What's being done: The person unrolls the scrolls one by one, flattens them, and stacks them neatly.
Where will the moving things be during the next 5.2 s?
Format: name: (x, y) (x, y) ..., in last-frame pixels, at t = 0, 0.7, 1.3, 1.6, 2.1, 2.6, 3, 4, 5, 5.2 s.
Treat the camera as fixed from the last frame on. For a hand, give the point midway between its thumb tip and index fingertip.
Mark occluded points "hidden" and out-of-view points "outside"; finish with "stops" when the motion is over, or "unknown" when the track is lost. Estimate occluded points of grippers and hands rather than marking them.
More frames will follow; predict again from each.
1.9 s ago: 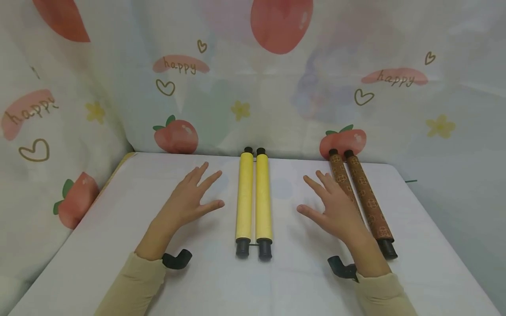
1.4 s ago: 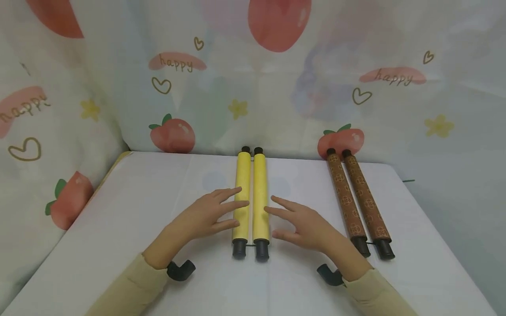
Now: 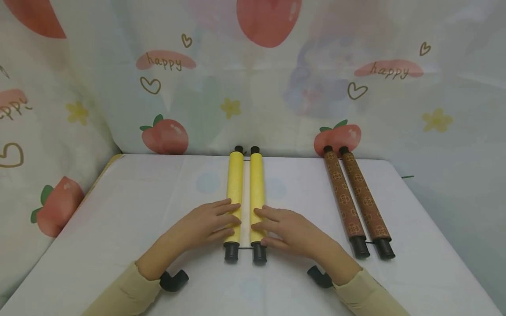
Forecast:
left hand: (246, 229) (243, 228) (240, 229) (241, 228) (239, 227) (239, 228) (241, 228) (233, 228) (229, 225) (226, 226)
right hand: (266, 235) (269, 236) (272, 235) (274, 234) (277, 234) (279, 236) (277, 235) (282, 232) (289, 233) (290, 233)

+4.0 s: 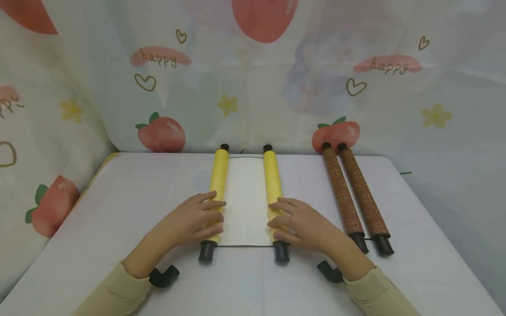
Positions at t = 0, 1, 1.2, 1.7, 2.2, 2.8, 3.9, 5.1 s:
left hand: (230, 227) (226, 224) (224, 224) (222, 226) (222, 226) (219, 225) (212, 228) (202, 226)
right hand: (280, 230) (287, 231) (289, 231) (291, 232) (294, 234) (298, 233) (303, 234) (308, 235)

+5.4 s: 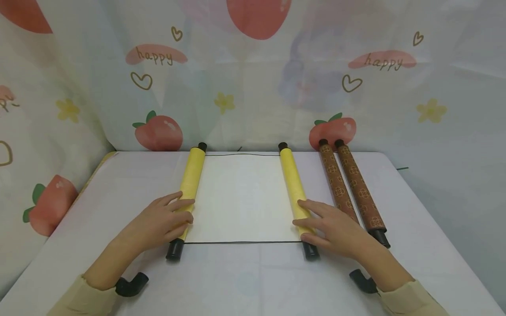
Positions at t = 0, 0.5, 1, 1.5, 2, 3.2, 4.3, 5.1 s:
left hand: (198, 223) (200, 226) (197, 226) (192, 224) (190, 224) (182, 220) (176, 218) (171, 219)
right hand: (306, 231) (310, 230) (312, 230) (315, 228) (316, 228) (323, 227) (329, 223) (334, 224)

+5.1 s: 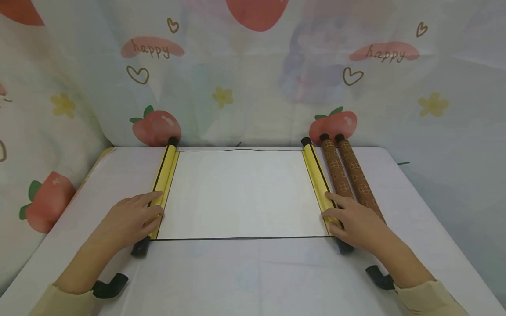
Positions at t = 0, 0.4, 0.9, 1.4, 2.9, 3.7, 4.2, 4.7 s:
left hand: (169, 215) (166, 216) (165, 217) (163, 216) (292, 203) (342, 168) (361, 168) (360, 171)
right hand: (334, 220) (336, 220) (339, 220) (340, 218) (366, 185) (381, 182) (375, 182) (370, 183)

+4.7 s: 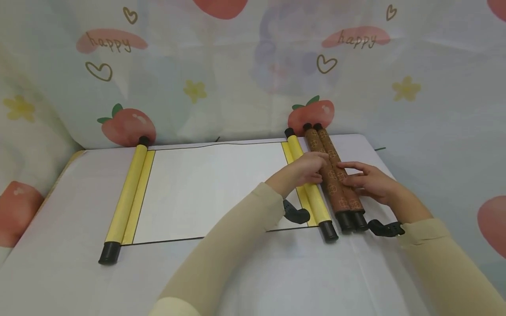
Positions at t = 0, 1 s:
brown patterned scroll: (332, 173) (323, 160)
right hand: (347, 173) (339, 160)

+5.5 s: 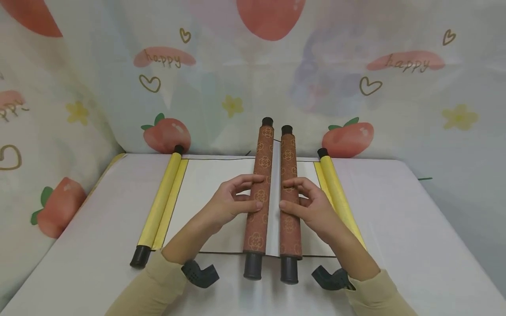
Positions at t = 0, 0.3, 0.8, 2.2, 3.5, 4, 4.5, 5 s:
left hand: (272, 191) (271, 190) (270, 189) (267, 186) (262, 182) (260, 181) stops
right hand: (290, 193) (292, 192) (291, 192) (296, 191) (303, 187) (302, 187) (301, 189) (305, 188)

